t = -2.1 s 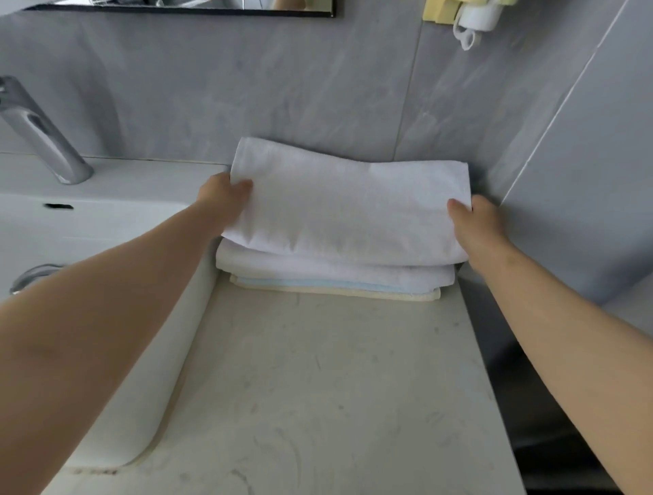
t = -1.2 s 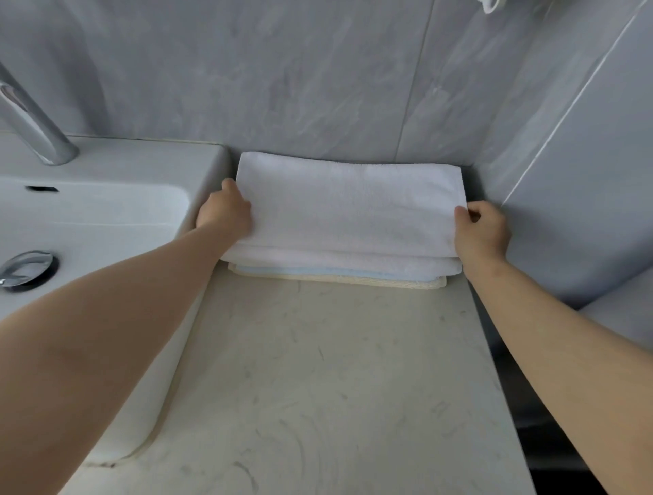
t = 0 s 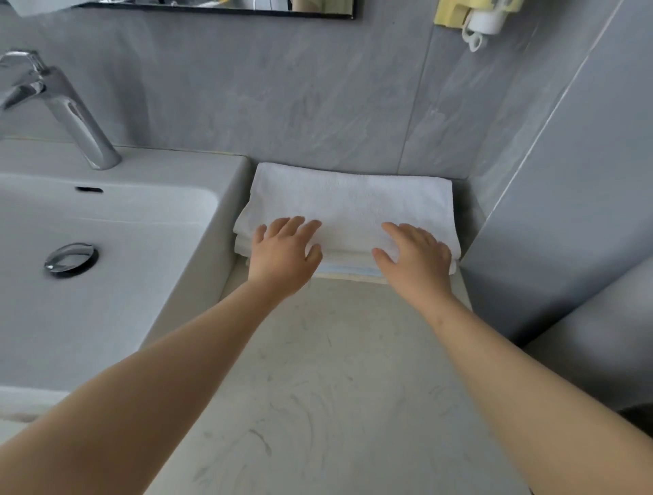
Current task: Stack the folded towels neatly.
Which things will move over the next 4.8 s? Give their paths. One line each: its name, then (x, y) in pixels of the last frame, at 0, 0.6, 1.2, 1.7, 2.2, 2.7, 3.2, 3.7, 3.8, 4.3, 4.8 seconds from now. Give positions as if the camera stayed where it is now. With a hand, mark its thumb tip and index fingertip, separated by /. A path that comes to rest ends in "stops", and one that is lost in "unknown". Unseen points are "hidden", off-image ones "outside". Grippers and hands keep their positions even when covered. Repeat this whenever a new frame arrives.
folded white towel: (350, 212) (350, 212) (350, 212) (350, 212) (350, 212) (352, 209) (349, 216) (339, 298) (334, 328) (348, 370) (352, 374)
left hand: (315, 241)/(316, 217) (283, 326)/(284, 283) (163, 350)/(171, 320) (256, 279)/(263, 252) (286, 244)/(291, 247) (274, 207)/(275, 215) (260, 218)/(262, 217) (238, 318)/(239, 314) (236, 349)/(238, 343) (231, 394)/(223, 383) (234, 352)/(219, 356)
right hand: (377, 246)/(383, 223) (333, 323)/(340, 288) (213, 321)/(227, 289) (293, 286)/(300, 263) (370, 261)/(382, 247) (422, 219)/(427, 223) (432, 224)/(430, 218) (436, 327)/(436, 310) (430, 364)/(430, 346) (473, 416)/(471, 408) (448, 370)/(457, 373)

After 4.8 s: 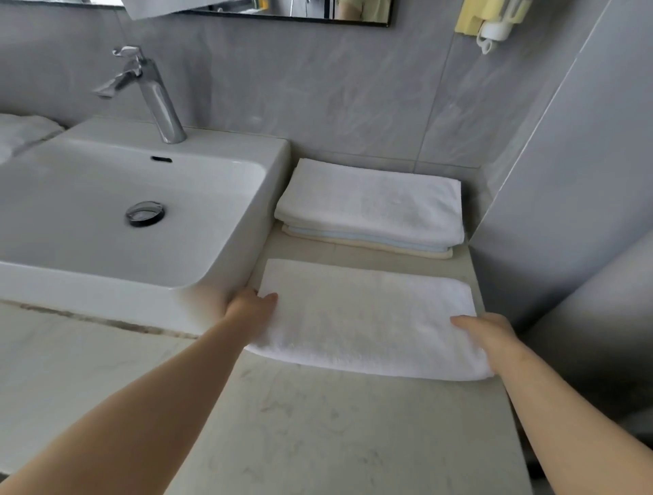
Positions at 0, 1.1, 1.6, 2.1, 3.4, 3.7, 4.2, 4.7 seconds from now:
folded white towel: (367, 318) outside outside outside outside outside outside outside
left hand: (273, 291)/(259, 297) outside outside outside outside outside outside outside
right hand: (449, 318)/(457, 324) (59, 203)/(61, 210) outside outside outside outside (8, 118)/(11, 121) (5, 103)/(8, 101)

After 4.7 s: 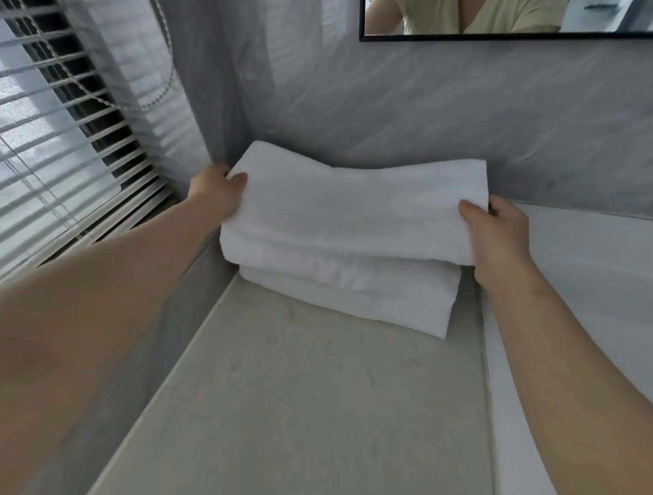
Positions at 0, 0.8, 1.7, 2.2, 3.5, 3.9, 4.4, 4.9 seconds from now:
folded white towel: (354, 209) (350, 219) (349, 218) (347, 219) (325, 196) stops
left hand: (238, 171)/(235, 187) (239, 200)/(230, 209) (227, 199)/(227, 208) (232, 209)/(218, 211) (349, 307)/(350, 271) (537, 325)/(525, 273) outside outside
right hand: (461, 202)/(459, 197) (446, 233)/(447, 242) (449, 232)/(447, 244) (451, 233)/(453, 245) (441, 336)/(445, 296) (632, 355)/(620, 304) outside unknown

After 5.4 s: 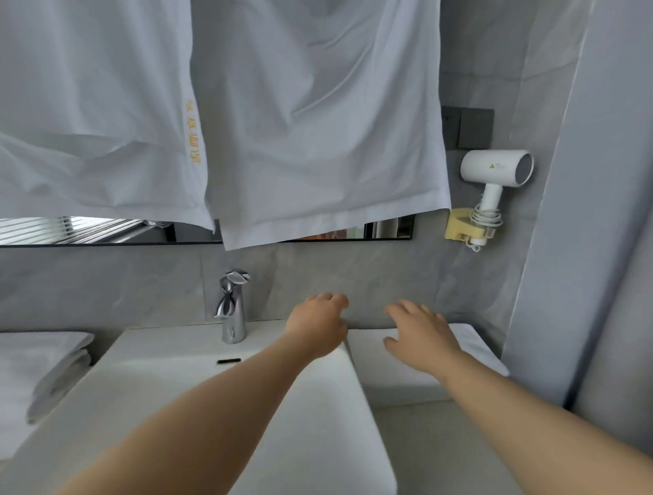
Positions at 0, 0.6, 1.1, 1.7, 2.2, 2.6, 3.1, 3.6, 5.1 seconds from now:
folded white towel: (393, 355) (393, 355) (393, 355) (393, 355) (431, 352) (430, 351) (429, 350) (430, 351) (129, 388)
left hand: (342, 314)/(345, 295) (406, 338)/(399, 321) (388, 353)/(378, 340) (374, 359)/(364, 352) (368, 354)/(351, 343) (369, 358)/(357, 356) (368, 339)/(350, 338) (375, 337)/(364, 340) outside
right hand: (383, 329)/(384, 302) (474, 355)/(466, 333) (467, 357)/(460, 342) (466, 356)/(474, 347) (480, 364)/(494, 355) (480, 352)/(484, 349) (466, 342)/(480, 339) (469, 347)/(477, 341) (239, 348)/(237, 334)

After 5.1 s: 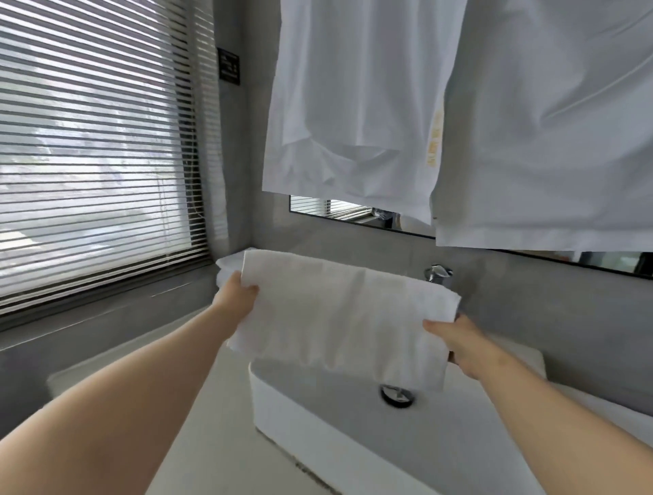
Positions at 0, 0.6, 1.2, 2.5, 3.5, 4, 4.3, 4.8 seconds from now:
folded white towel: (345, 316) (261, 309) (267, 304) (286, 289) (297, 301) stops
left hand: (256, 287)/(253, 284) (153, 272)/(155, 270) (177, 265)/(177, 265) (216, 235)/(217, 237) (236, 247)/(235, 247) (228, 258)/(226, 259) (226, 257)/(223, 258) (227, 263)/(218, 267)
right hand: (421, 324)/(423, 313) (312, 298)/(316, 292) (303, 274)/(307, 271) (294, 262)/(294, 265) (311, 281)/(309, 283) (305, 284)/(305, 285) (303, 284)/(303, 291) (302, 288)/(300, 295)

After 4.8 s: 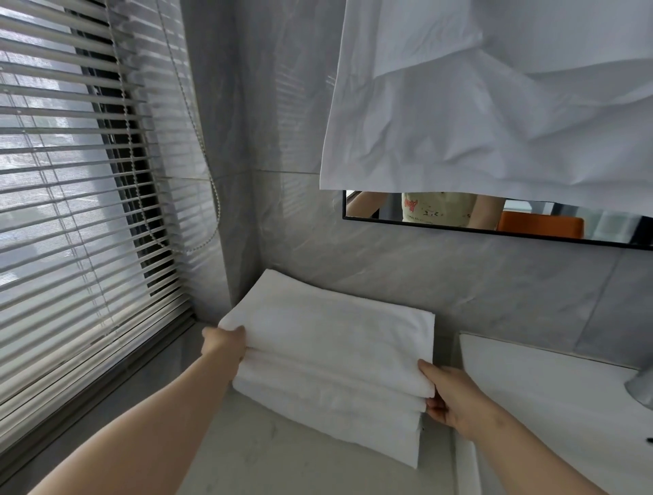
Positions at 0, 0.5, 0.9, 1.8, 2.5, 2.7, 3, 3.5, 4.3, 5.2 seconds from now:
folded white towel: (333, 334) (332, 333) (332, 333) (312, 300) (312, 300) (312, 300) (312, 300) (312, 300) hidden hidden
left hand: (242, 327)/(222, 334) (238, 338)/(216, 326) (236, 335)/(229, 311) (382, 342)/(393, 320) outside outside outside outside outside outside
right hand: (415, 362)/(415, 378) (412, 374)/(417, 386) (413, 372)/(417, 383) (474, 374)/(480, 341) outside outside outside outside outside outside

